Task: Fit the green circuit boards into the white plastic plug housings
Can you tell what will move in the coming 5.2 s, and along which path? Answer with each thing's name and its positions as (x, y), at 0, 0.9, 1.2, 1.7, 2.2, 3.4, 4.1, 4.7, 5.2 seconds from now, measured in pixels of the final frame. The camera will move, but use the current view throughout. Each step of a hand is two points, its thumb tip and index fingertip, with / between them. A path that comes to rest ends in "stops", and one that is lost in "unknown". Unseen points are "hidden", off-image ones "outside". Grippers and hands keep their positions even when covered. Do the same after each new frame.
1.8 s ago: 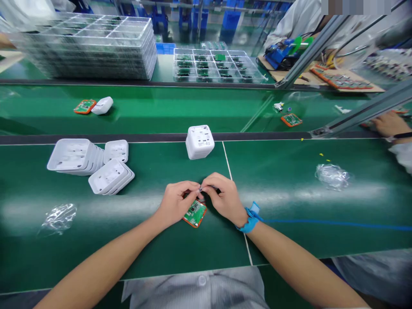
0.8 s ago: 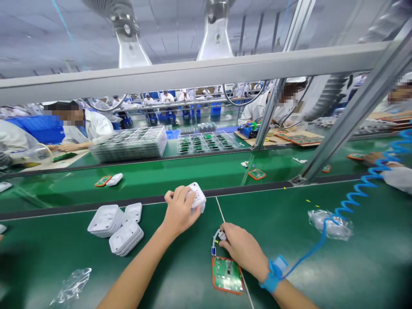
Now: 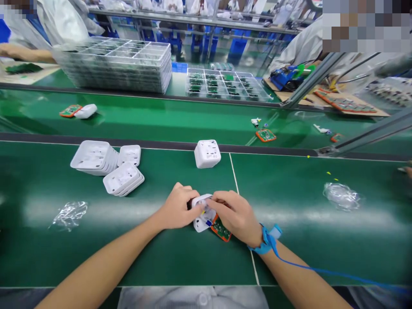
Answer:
green circuit board with orange rim: (221, 228) hidden hidden (244, 199) (244, 198) (228, 213) (230, 206) (219, 221) (222, 204)
white plastic plug housing: (203, 213) (207, 205) (208, 204) (207, 204) (207, 204) (212, 207) (209, 203) (207, 211) (207, 205)
left hand: (204, 202)/(198, 210) (209, 228)/(206, 192) (209, 224)/(204, 194) (207, 221)/(203, 194) (209, 223)/(202, 194) (209, 225)/(207, 192) (206, 222)/(205, 188) (210, 231)/(210, 195) (205, 223)/(211, 190)
right hand: (216, 205)/(207, 204) (208, 205)/(206, 207) (211, 203)/(207, 208) (210, 202)/(206, 209) (207, 207)/(205, 210) (212, 205)/(219, 201) (222, 221)/(220, 187) (220, 206)/(205, 191) (213, 218)/(211, 182)

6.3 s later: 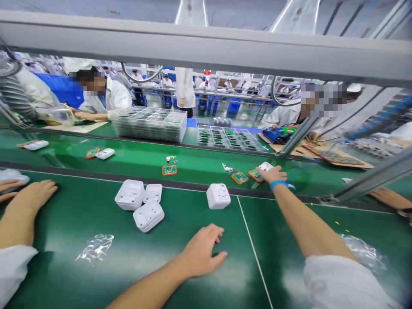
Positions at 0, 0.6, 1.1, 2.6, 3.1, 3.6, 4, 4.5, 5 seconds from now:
green circuit board with orange rim: (256, 175) (187, 173) stops
white plastic plug housing: (266, 167) (202, 173) stops
green circuit board with orange rim: (239, 178) (249, 195) (229, 293) outside (224, 289) (225, 281) (225, 276) (224, 274) (225, 272)
left hand: (222, 256)/(224, 235) (223, 255)/(227, 240) (229, 254)/(228, 246) (239, 271)/(230, 271) (221, 254)/(218, 239) (226, 254)/(222, 249) (225, 246)/(228, 239) (226, 244)/(224, 237) (226, 243)/(228, 241)
right hand: (250, 166)/(254, 162) (242, 197)/(253, 184) (238, 260)/(236, 243) (237, 257)/(239, 263) (241, 241)/(238, 238) (233, 243)/(228, 241) (233, 242)/(231, 245) (230, 239)/(228, 241) (235, 236)/(231, 242)

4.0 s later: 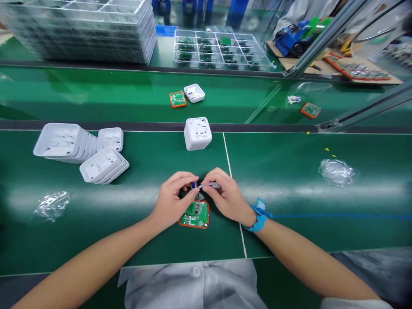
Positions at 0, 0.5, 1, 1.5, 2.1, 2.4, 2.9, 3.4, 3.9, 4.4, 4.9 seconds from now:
green circuit board with orange rim: (195, 214) (195, 212) (196, 210) (199, 212) (241, 215) (260, 220) (233, 221) (234, 221) (239, 202) (242, 189) (248, 188)
white plastic plug housing: (198, 130) (198, 130) (198, 130) (198, 130) (199, 129) (196, 132) (199, 199) (200, 198) (200, 199) (200, 194) (200, 193)
left hand: (197, 188)/(201, 181) (198, 187)/(196, 180) (198, 186)/(201, 183) (199, 188)/(202, 189) (202, 144)/(209, 127) (197, 146)/(199, 133) (197, 181)/(191, 196) (201, 189)/(197, 194) (205, 200)/(203, 179) (203, 225)/(199, 177) (204, 222)/(198, 177)
right hand: (206, 184)/(204, 187) (202, 181)/(199, 184) (209, 178)/(203, 185) (206, 181)/(201, 188) (222, 179)/(229, 170) (223, 177)/(220, 179) (210, 192)/(199, 191) (209, 190)/(204, 193) (203, 198)/(202, 191) (200, 197)/(198, 203) (201, 191)/(197, 196)

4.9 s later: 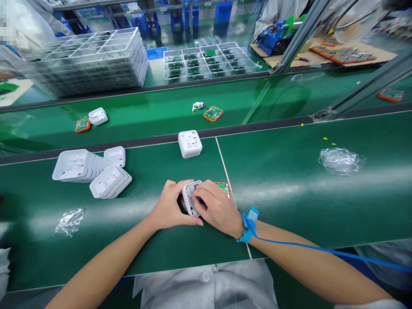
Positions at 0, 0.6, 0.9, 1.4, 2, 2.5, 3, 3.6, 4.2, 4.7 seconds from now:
green circuit board with orange rim: (223, 189) (222, 191) (215, 185) (210, 184) (205, 138) (202, 115) (165, 98) stops
white plastic plug housing: (192, 198) (191, 198) (195, 197) (193, 199) (191, 204) (208, 95) (183, 87) stops
left hand: (202, 226)/(194, 183) (202, 225)/(195, 182) (201, 220)/(194, 180) (201, 221)/(196, 183) (199, 220)/(201, 184) (190, 202)/(190, 183) (202, 209)/(196, 201) (200, 210)/(199, 196) (207, 211)/(204, 194) (205, 206)/(203, 190)
right hand: (196, 196)/(193, 202) (191, 202)/(192, 208) (205, 199)/(206, 199) (203, 198)/(200, 201) (200, 203)/(194, 187) (211, 107)/(214, 109) (199, 126)/(200, 129) (202, 123)/(206, 129) (202, 120)/(205, 124) (212, 113)/(212, 98)

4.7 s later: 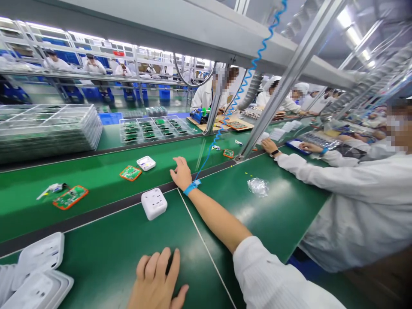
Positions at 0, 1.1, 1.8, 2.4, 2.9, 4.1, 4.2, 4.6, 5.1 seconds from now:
green circuit board with orange rim: (229, 154) (217, 155) (186, 251) (188, 282) (189, 283) (170, 295) (171, 294) (173, 296) (179, 295)
left hand: (185, 279)/(179, 257) (187, 273)/(179, 259) (178, 278)/(178, 250) (192, 307)/(197, 273) outside/(194, 277) (172, 253)/(170, 251) (172, 254)/(171, 252) (175, 257)/(171, 253) (175, 261)/(175, 245)
right hand: (172, 171)/(171, 159) (215, 155)/(218, 150) (187, 262)/(188, 230) (198, 238)/(194, 231) (188, 243)/(181, 225) (177, 243)/(173, 249) (177, 244)/(173, 250) (178, 246)/(174, 254) (185, 244)/(185, 253)

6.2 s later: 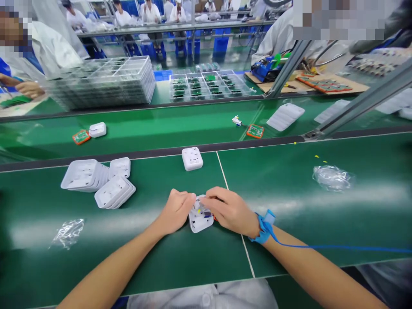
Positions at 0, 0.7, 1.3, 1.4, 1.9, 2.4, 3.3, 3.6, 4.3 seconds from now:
green circuit board with orange rim: (216, 218) (222, 203) (227, 192) (227, 192) hidden hidden (168, 127) (157, 129) (140, 131)
white plastic plug housing: (200, 215) (201, 205) (200, 207) (201, 205) (202, 204) (204, 206) (150, 133) (148, 129) (146, 141)
stack of white plug housings: (285, 117) (285, 117) (285, 117) (285, 117) (285, 117) (285, 117) (285, 117) (217, 118) (209, 154)
left hand: (195, 192)/(192, 211) (207, 214)/(203, 188) (211, 237)/(204, 189) (212, 237)/(204, 188) (209, 230)/(203, 186) (208, 231)/(206, 186) (162, 138)/(144, 125) (160, 126)/(146, 122) (155, 141)/(137, 138)
right hand: (210, 203)/(201, 203) (205, 207)/(202, 204) (203, 206)/(201, 208) (203, 206)/(201, 210) (208, 208)/(208, 205) (209, 198)/(211, 205) (219, 167)/(219, 154) (212, 135)/(230, 109) (207, 166)/(217, 146)

